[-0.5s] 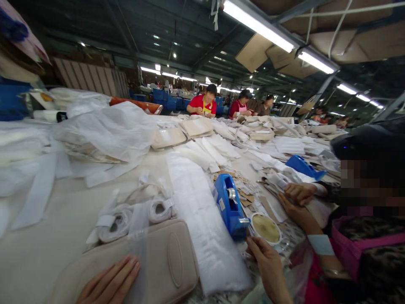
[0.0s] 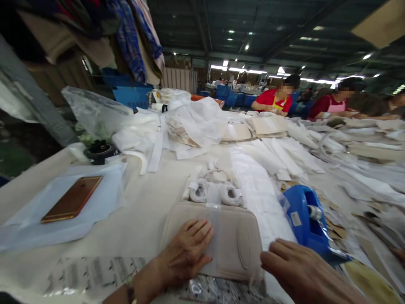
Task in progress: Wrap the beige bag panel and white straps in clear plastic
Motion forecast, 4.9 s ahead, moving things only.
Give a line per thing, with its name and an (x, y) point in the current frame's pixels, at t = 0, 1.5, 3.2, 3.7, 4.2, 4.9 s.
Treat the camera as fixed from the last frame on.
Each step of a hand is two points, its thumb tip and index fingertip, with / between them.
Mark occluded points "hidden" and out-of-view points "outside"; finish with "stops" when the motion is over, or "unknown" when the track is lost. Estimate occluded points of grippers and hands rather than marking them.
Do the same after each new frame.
brown hang tag with white string: hidden hidden hidden (397, 184) (369, 202) (274, 227)
strip of clear tape: (256, 275) (211, 250) hidden hidden hidden hidden
left hand: (211, 255)/(216, 233) (202, 248)/(200, 249) unknown
right hand: (269, 255)/(260, 269) (229, 258)/(218, 255) (343, 208)/(343, 211) (396, 186)/(385, 187) outside/(398, 178) (305, 206)/(290, 209)

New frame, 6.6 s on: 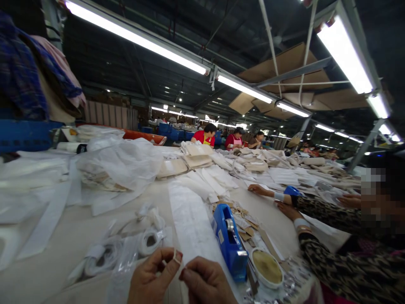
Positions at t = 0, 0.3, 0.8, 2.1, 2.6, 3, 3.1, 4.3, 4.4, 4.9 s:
beige bag with white wrapped straps: (120, 279) (120, 279) (149, 240) (157, 231) (159, 232) (158, 233) (159, 234) (132, 264) stops
brown hang tag with white string: (183, 283) (195, 275) hidden (178, 228) hidden hidden hidden hidden (149, 211) (143, 207)
left hand: (181, 257)/(180, 259) (138, 254)/(148, 244) (161, 216)/(166, 216) (143, 228)/(148, 233) (141, 227)/(149, 229) unknown
right hand: (185, 269)/(181, 283) (191, 245)/(194, 260) (178, 211)/(175, 219) (165, 207)/(163, 212) (156, 223)/(149, 224) (156, 222)/(152, 224) (155, 222)/(151, 224) (164, 208)/(155, 206) (161, 206)/(155, 210) (148, 205)/(146, 205)

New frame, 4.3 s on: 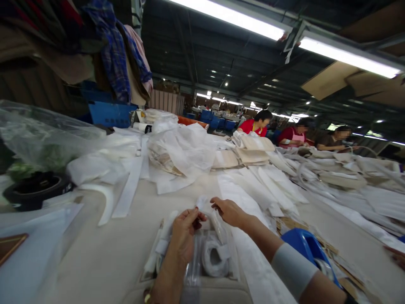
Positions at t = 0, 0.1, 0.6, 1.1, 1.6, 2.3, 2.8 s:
brown hang tag with white string: hidden (208, 211) (204, 207) (204, 209) (213, 207) (216, 199) (228, 204)
left hand: (200, 209)/(199, 217) (200, 210)/(200, 212) (203, 213)/(200, 202) (205, 217)/(200, 201) (205, 215)/(205, 216) (203, 214)/(201, 207) (201, 222)/(207, 212)
right hand: (220, 209)/(208, 203) (217, 207)/(209, 208) (209, 205)/(205, 204) (207, 216)/(203, 206) (216, 201)/(214, 202) (214, 207)/(211, 204) (223, 198)/(224, 204)

